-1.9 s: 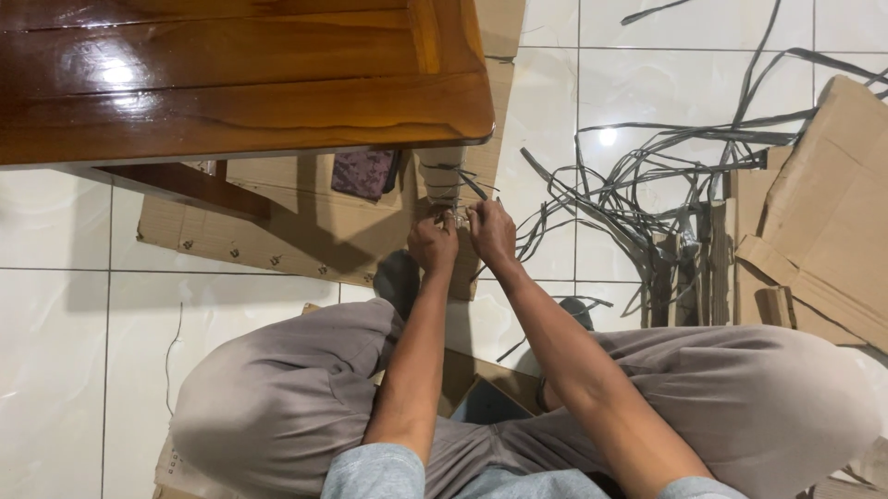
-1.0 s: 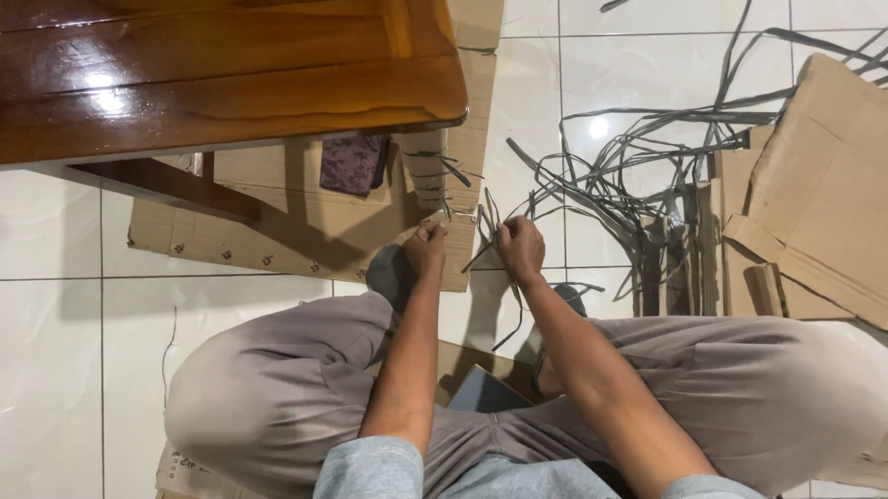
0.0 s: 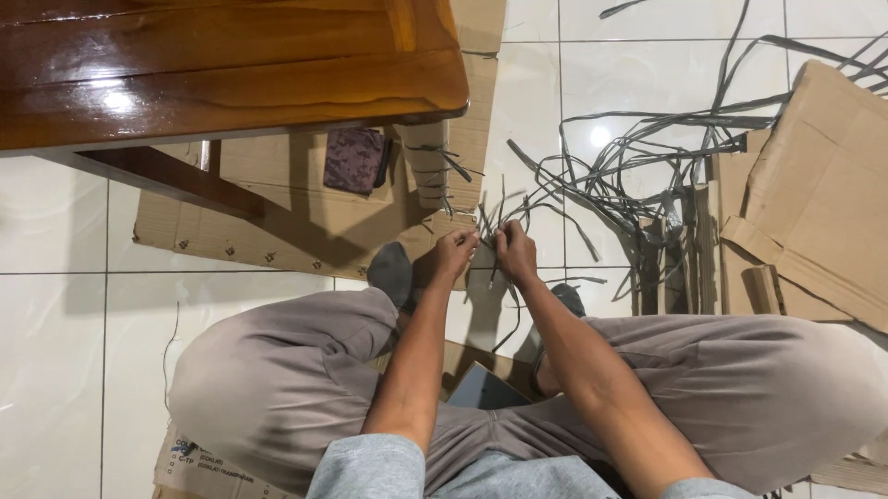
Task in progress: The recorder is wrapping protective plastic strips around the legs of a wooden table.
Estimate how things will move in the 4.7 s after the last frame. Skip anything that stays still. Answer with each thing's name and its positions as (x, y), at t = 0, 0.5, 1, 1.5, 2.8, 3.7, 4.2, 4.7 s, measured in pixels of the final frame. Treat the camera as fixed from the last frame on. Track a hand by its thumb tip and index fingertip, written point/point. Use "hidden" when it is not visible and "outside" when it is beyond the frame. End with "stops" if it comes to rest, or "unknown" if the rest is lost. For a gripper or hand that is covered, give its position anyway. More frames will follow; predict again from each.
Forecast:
dark plastic tying strip: (487, 238) (480, 241) (510, 238) (483, 209) (440, 219) (451, 229) stops
left hand: (479, 236)/(478, 232) (474, 239)/(472, 242) (484, 264)/(487, 261) (485, 209)/(481, 204) (401, 212)/(399, 219) (441, 230)/(438, 229) (445, 226)/(444, 226) (448, 228)/(445, 227)
right hand: (498, 231)/(502, 232) (488, 241)/(490, 242) (540, 187)/(541, 188) (484, 214)/(487, 210) (456, 204)/(453, 199) (460, 236)/(460, 234) (449, 246)/(451, 244) (451, 238)/(452, 228)

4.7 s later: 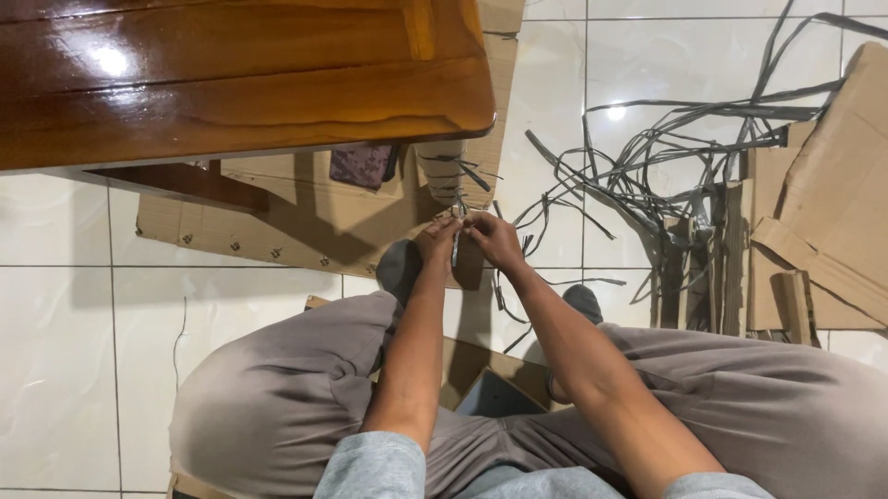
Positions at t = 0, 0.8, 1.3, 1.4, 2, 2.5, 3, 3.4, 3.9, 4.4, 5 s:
right hand: (464, 233)/(465, 223) (476, 227)/(473, 226) (475, 224)/(475, 219) (474, 224)/(474, 218) (472, 223)/(470, 217) (477, 227)/(472, 221) (488, 208)/(488, 204) (492, 208)/(489, 202) (490, 205)/(490, 199) (472, 221)/(471, 212) (471, 224)/(469, 221)

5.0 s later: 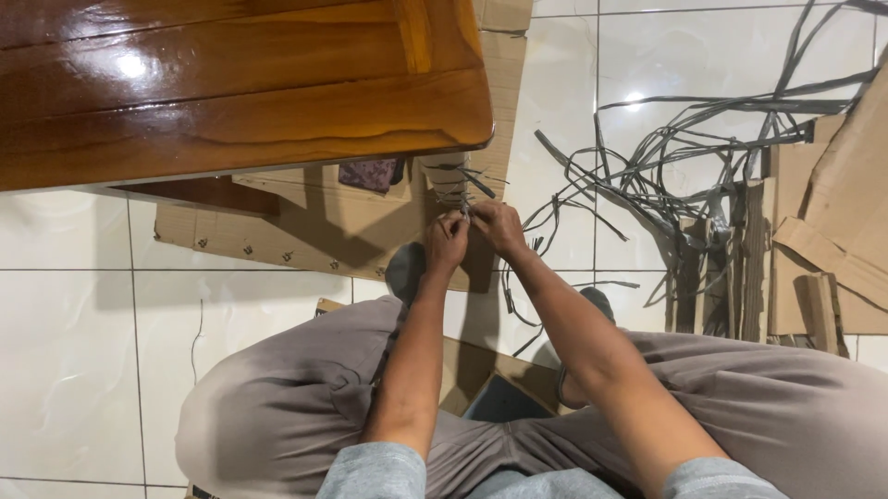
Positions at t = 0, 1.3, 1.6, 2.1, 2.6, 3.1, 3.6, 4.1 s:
left hand: (465, 218)/(468, 223) (460, 210)/(453, 217) (455, 211)/(450, 215) (456, 217)/(455, 222) (452, 214)/(449, 225) (449, 219)/(450, 222) (448, 228)/(451, 219) (420, 184)/(423, 188)
right hand: (471, 219)/(468, 216) (471, 213)/(470, 207) (469, 219)/(467, 211) (471, 217)/(472, 210) (493, 209)/(499, 209) (493, 225)/(497, 223) (509, 240)/(513, 242) (522, 195)/(524, 203)

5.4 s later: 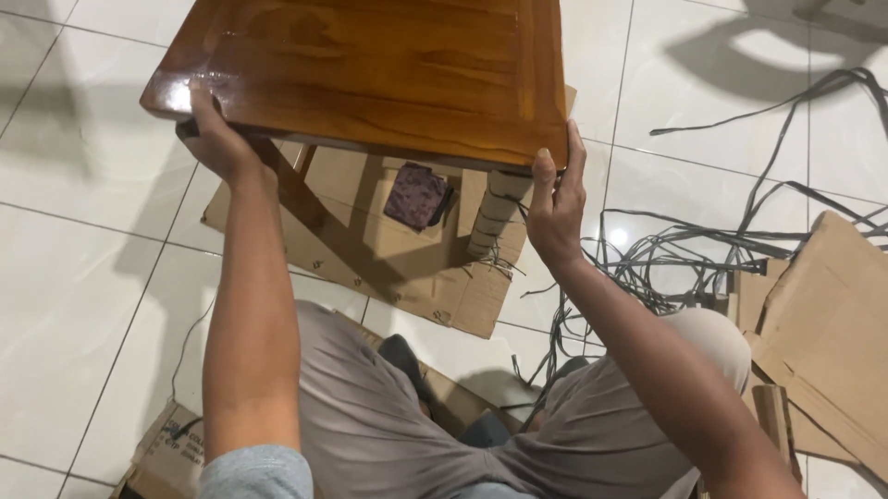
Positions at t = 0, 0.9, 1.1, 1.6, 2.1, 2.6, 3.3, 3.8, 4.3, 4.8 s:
glossy wooden table: (375, 72) (376, 63) (375, 77) (372, 95) (380, 91) (400, 85) (453, 67) (466, 66) (465, 67) (449, 77)
large flat cardboard mat: (382, 243) (412, 240) (406, 250) (408, 265) (413, 260) (422, 250) (404, 245) (402, 241) (407, 236) (416, 223)
left hand: (194, 89)/(208, 92) (239, 146)/(246, 145) (245, 185)/(252, 173) (277, 240)/(284, 237) (292, 221)/(278, 226) (338, 235)/(316, 233) (458, 245)/(416, 218) (452, 241)/(438, 216) (455, 239)/(467, 200) (476, 235)/(464, 211)
right hand: (544, 161)/(569, 124) (586, 86)/(596, 66) (589, 89)/(596, 71) (593, 99)/(611, 81) (486, 148)/(558, 119) (508, 138)/(581, 108) (589, 90)/(625, 69) (538, 137)/(586, 112) (569, 104)/(605, 75) (556, 142)/(555, 135)

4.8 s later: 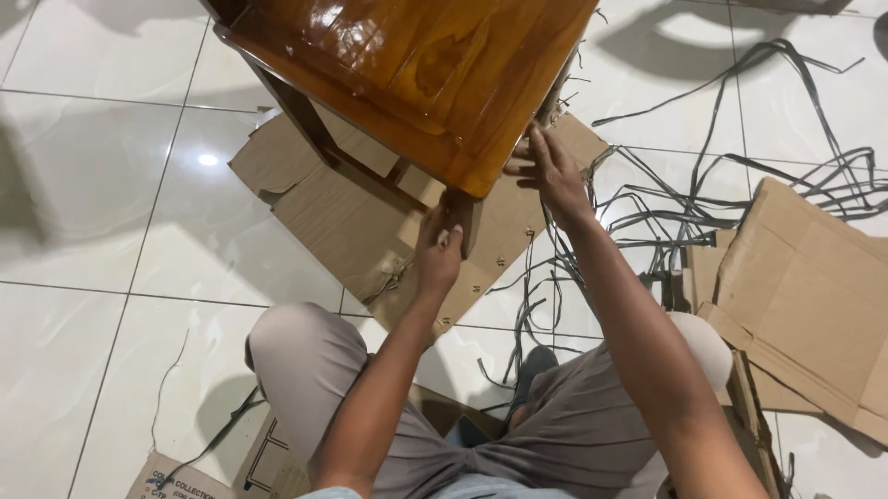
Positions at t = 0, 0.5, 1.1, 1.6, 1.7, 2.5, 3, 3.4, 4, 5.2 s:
folded cardboard sleeve: hidden hidden (667, 353) (667, 353) (667, 353) (660, 351) (636, 373) (605, 309) (531, 229) (473, 230)
left hand: (462, 226)/(447, 203) (489, 287)/(485, 278) (523, 331)/(522, 321) (523, 333)/(525, 324) (522, 333)/(526, 325) (526, 335)/(529, 328) (570, 332)/(565, 319) (585, 288)/(580, 279) (510, 232)/(507, 224) (458, 234)/(441, 218)
right hand: (534, 129)/(530, 122) (519, 252)/(521, 246) (598, 313)/(597, 313) (615, 362)/(625, 361) (613, 363)/(624, 363) (667, 340)/(668, 356) (632, 348)/(633, 360) (620, 300)/(609, 307) (544, 240)/(551, 227) (483, 231)/(487, 224)

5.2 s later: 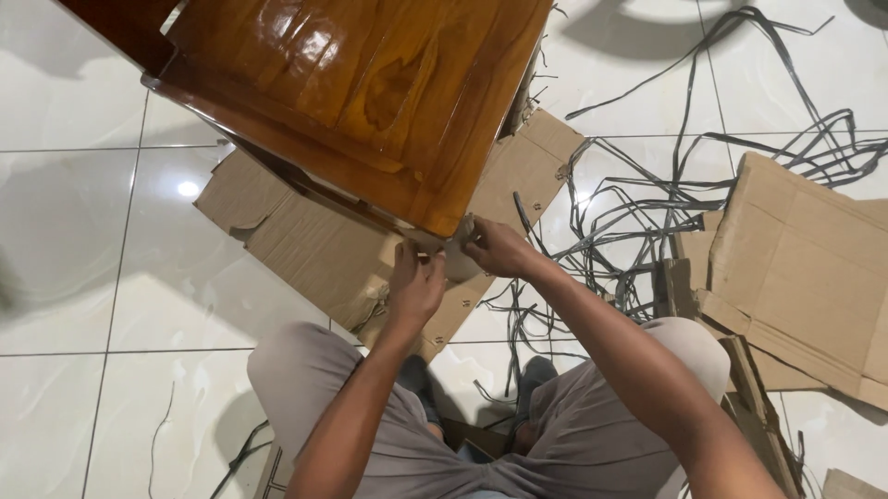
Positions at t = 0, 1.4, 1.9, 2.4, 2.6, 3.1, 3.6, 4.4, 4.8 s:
folded cardboard sleeve: (451, 255) (458, 236) (458, 236) (458, 236) (458, 236) (458, 236) (458, 236) (460, 238) (453, 253)
dark plastic tying strip: hidden hidden (535, 279) (528, 305) (518, 308) (523, 299) (547, 273) (523, 172) (469, 224)
left hand: (438, 258)/(421, 241) (455, 301)/(449, 314) (520, 303)/(517, 296) (518, 286)/(515, 285) (515, 284)/(511, 282) (514, 279)/(510, 275) (550, 274)/(548, 267) (472, 257)/(450, 255) (430, 239)/(426, 224)
right hand: (465, 249)/(469, 240) (475, 260)/(482, 245) (559, 280)/(561, 274) (538, 329)/(537, 328) (516, 336)/(519, 335) (527, 319)/(524, 321) (541, 284)/(544, 280) (546, 188)/(547, 186) (477, 220)/(471, 212)

